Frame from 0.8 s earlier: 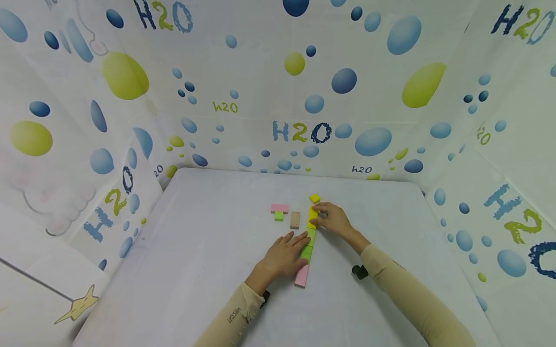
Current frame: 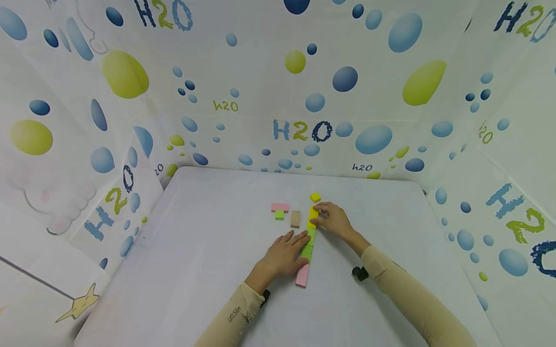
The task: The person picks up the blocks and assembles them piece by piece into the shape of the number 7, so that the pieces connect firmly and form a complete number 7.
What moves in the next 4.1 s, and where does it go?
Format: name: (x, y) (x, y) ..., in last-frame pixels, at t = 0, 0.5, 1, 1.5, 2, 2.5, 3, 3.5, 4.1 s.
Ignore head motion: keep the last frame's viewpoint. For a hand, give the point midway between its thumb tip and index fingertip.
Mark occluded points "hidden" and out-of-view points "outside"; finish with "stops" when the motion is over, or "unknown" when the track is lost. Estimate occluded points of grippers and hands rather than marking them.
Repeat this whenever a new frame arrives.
right hand: (305, 214) (305, 215) (305, 217) (304, 217) (304, 217) (308, 209) (313, 196) (308, 196) (308, 199)

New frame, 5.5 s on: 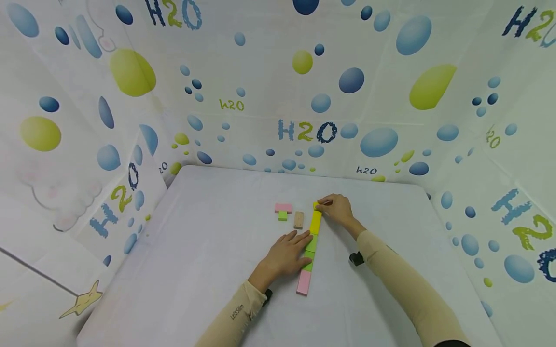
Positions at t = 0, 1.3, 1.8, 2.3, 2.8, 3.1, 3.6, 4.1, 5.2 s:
right hand: (310, 205) (311, 206) (311, 206) (311, 205) (314, 201) (314, 204) (311, 215) (310, 228) (302, 244)

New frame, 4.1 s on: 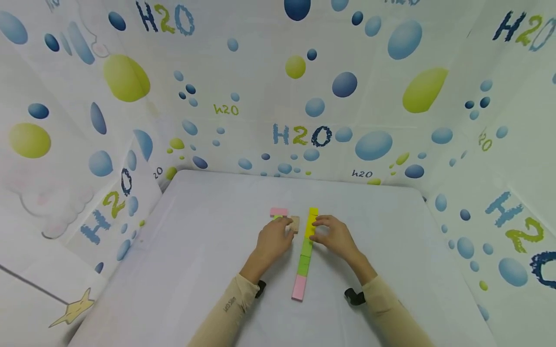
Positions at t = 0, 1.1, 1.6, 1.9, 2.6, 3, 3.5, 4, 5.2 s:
plain wooden block: (295, 224) (296, 221) (296, 221) (296, 221) (298, 219) (300, 217) (300, 215) stops
left hand: (286, 226) (286, 222) (287, 222) (287, 222) (286, 222) (287, 221) (287, 217) (289, 215) (292, 210)
right hand: (305, 232) (298, 248) stops

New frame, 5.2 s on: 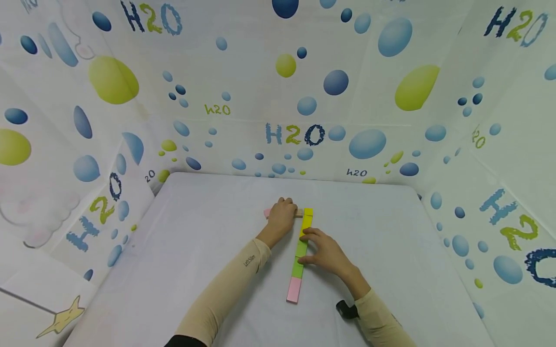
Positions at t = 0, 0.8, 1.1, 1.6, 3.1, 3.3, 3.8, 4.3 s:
pink rectangular block: (267, 213) (267, 213) (267, 213) (267, 213) (277, 211) stops
left hand: (287, 211) (288, 210) (288, 210) (289, 210) (267, 213) stops

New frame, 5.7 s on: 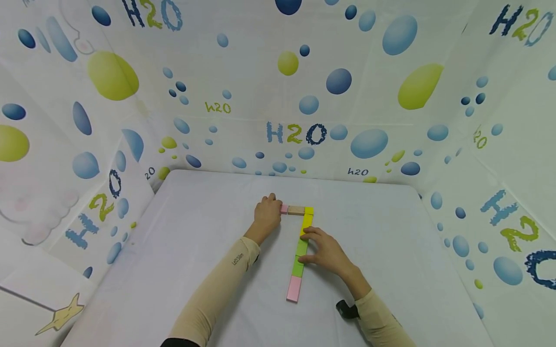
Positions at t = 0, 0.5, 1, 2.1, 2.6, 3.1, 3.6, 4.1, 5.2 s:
left hand: (273, 209) (273, 208) (273, 209) (266, 210) (261, 215) (260, 218) (260, 215) (260, 213) (260, 209)

